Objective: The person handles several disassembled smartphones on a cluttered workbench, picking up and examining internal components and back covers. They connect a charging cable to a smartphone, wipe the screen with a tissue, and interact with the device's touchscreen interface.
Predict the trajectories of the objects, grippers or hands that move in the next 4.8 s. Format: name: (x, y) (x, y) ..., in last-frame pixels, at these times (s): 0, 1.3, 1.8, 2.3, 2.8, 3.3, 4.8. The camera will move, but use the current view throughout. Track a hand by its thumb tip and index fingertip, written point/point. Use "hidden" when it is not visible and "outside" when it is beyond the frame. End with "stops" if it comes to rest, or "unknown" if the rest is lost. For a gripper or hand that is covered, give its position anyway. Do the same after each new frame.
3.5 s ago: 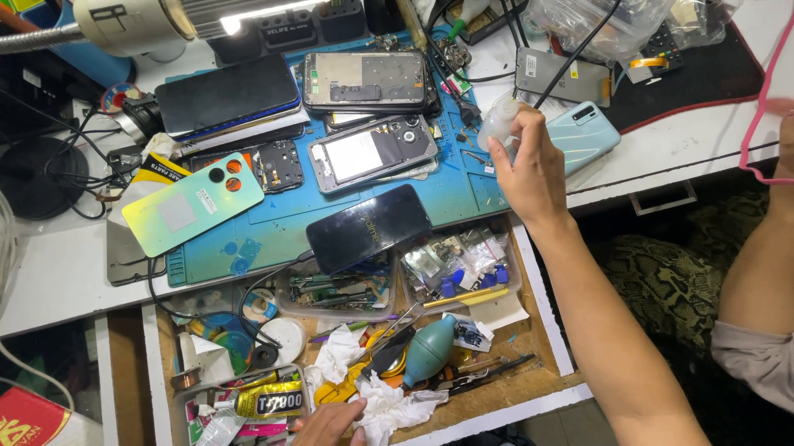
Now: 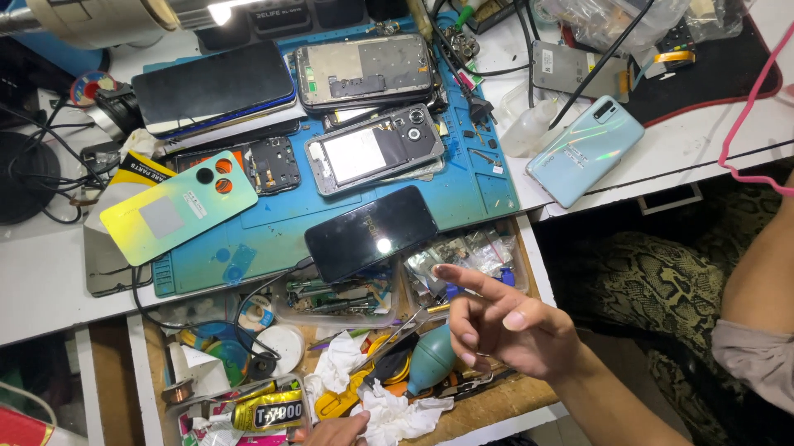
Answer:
crumpled white tissue: (399, 415) (399, 415) (399, 415) (399, 415) (399, 415) (399, 415) (427, 306)
right hand: (509, 321)/(436, 273) (514, 273)/(514, 195) (551, 253)/(510, 187) (556, 247)/(516, 184) (559, 245)/(517, 185) (556, 251)/(517, 188) (486, 368)/(414, 298)

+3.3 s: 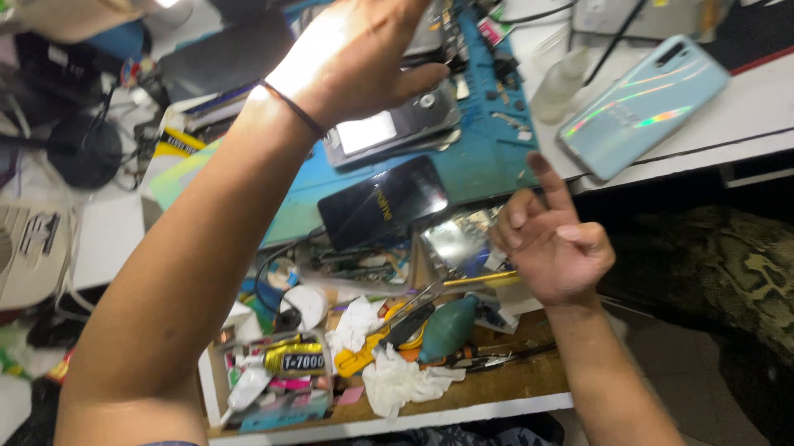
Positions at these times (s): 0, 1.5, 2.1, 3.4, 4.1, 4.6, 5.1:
crumpled white tissue: (399, 382) (407, 287) (444, 270) (408, 296) (483, 22) (466, 7) (478, 9)
right hand: (569, 231)/(533, 156) (474, 349)/(412, 270) (469, 367)/(418, 272) (449, 351)/(417, 310) (502, 45)/(489, 20) (478, 24)/outside (482, 31)/(479, 8)

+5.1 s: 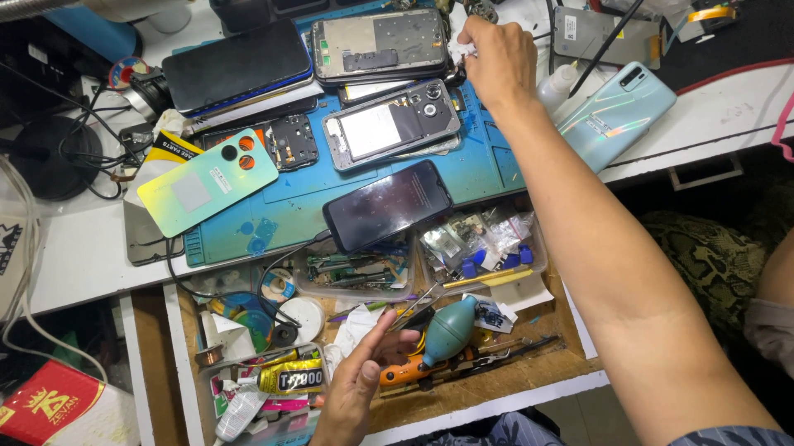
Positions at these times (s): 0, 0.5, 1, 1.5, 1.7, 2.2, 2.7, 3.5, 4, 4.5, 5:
crumpled white tissue: (462, 40) (458, 50) (459, 50) (506, 19) (491, 172) (433, 372) (404, 350) (499, 326) (518, 336) (530, 331) (530, 331)
blue Realme smartphone with black screen: (387, 206) (387, 206) (387, 206) (387, 206) (387, 206) (387, 206) (387, 206) (387, 206) (387, 206) (394, 205) (406, 208)
left hand: (373, 362)/(391, 314) (384, 365)/(391, 316) (389, 374)/(393, 325) (388, 380)/(392, 330) (395, 374)/(396, 321) (394, 394)/(406, 356) (366, 375)/(386, 325) (385, 414)/(321, 346) (377, 332)/(340, 280) (360, 260)/(355, 185) (402, 284)/(352, 208)
right hand: (467, 58)/(464, 38) (473, 61)/(461, 51) (472, 66)/(465, 54) (505, 41)/(507, 7) (492, 193)/(471, 166) (427, 384)/(420, 375) (427, 396)/(403, 355) (507, 347)/(510, 340) (498, 333)/(516, 316) (422, 245)/(404, 233) (440, 237)/(416, 206)

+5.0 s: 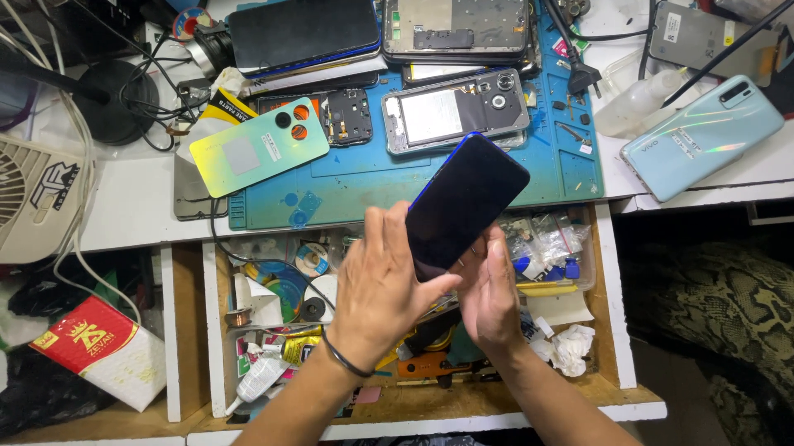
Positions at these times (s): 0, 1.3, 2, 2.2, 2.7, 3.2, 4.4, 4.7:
blue Realme smartphone with black screen: (462, 204) (419, 261) (418, 263) (419, 263) (420, 266) (432, 263) (435, 269) (432, 271)
left hand: (448, 284)/(410, 198) (401, 278)/(396, 225) (395, 271)/(397, 224) (398, 274)/(397, 225) (403, 283)/(396, 224) (429, 303)/(386, 218) (419, 303)/(384, 221) (392, 282)/(369, 224)
right hand: (498, 243)/(474, 204) (462, 269)/(445, 230) (462, 269)/(444, 230) (463, 271)/(445, 231) (465, 273)/(448, 233) (481, 268)/(440, 245) (479, 274)/(427, 260) (478, 276)/(426, 263)

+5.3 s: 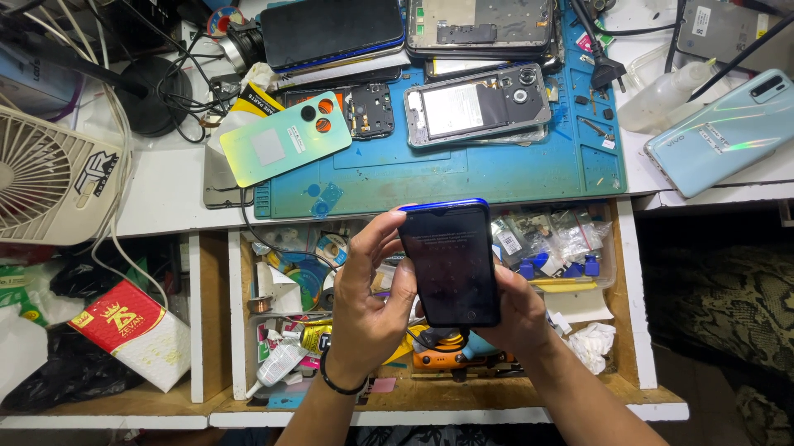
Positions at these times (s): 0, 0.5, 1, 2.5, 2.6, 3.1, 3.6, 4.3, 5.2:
blue Realme smartphone with black screen: (450, 263) (453, 260) (456, 261) (458, 259) (458, 259) (455, 262) (443, 287) (446, 270) (486, 225)
left hand: (407, 263)/(400, 217) (413, 264)/(406, 209) (432, 264)/(409, 206) (425, 269)/(410, 204) (424, 267)/(411, 203) (426, 262)/(403, 194) (440, 243)/(436, 204) (433, 239)/(386, 167) (478, 314)/(480, 295)
right hand: (496, 267)/(444, 252) (499, 260)/(448, 254) (501, 260)/(449, 252) (502, 258)/(455, 256) (501, 257)/(453, 255) (499, 255)/(450, 252) (488, 294)/(445, 274) (495, 279)/(443, 262) (519, 238)/(464, 208)

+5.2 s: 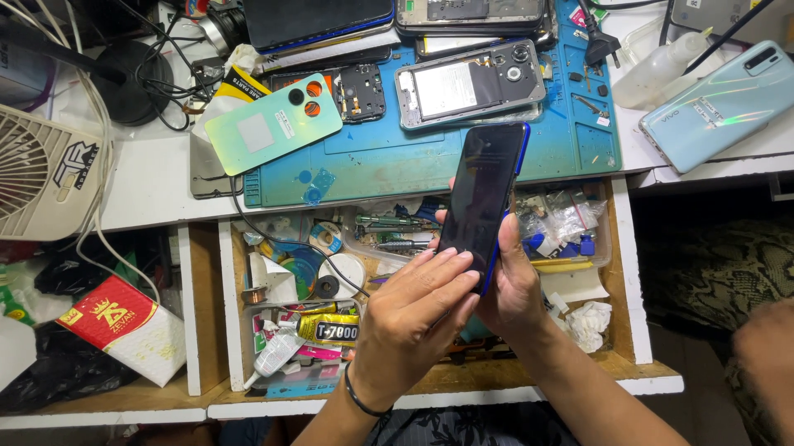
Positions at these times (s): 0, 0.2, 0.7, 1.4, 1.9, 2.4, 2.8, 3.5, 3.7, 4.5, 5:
blue Realme smartphone with black screen: (481, 206) (484, 206) (485, 211) (450, 267) (450, 270) (444, 271) (440, 267) (434, 269) (435, 272) (437, 276) (438, 278)
left hand: (475, 296)/(477, 276) (471, 296)/(473, 278) (466, 299)/(470, 284) (449, 256)/(445, 209) (425, 240)/(428, 214) (418, 235)/(424, 211) (408, 208)/(420, 194) (380, 214)/(413, 206) (379, 215)/(413, 211) (375, 218)/(418, 220) (378, 205)/(421, 212)
right hand: (515, 218)/(458, 191) (512, 223)/(467, 186) (500, 238)/(492, 180) (470, 291)/(461, 231) (490, 282)/(453, 249) (484, 284)/(448, 246) (480, 272)/(442, 239) (477, 265)/(412, 256) (480, 265)/(412, 258) (484, 269)/(405, 263) (486, 267)/(403, 253)

